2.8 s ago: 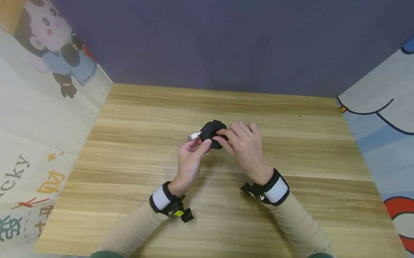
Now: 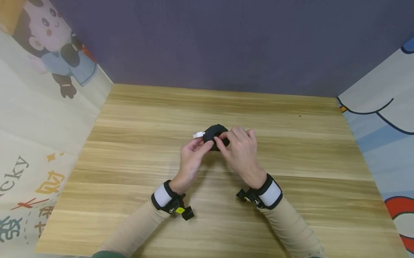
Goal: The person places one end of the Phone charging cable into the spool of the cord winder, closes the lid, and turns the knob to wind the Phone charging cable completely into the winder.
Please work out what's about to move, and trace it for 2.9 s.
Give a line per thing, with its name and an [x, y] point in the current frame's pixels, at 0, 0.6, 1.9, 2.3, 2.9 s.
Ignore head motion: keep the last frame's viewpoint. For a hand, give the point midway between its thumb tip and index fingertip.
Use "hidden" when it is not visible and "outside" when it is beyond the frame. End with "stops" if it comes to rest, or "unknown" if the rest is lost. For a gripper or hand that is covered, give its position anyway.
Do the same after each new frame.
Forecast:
white phone charging cable: [199, 134] [202, 135] [206, 134] [208, 132] [212, 131]

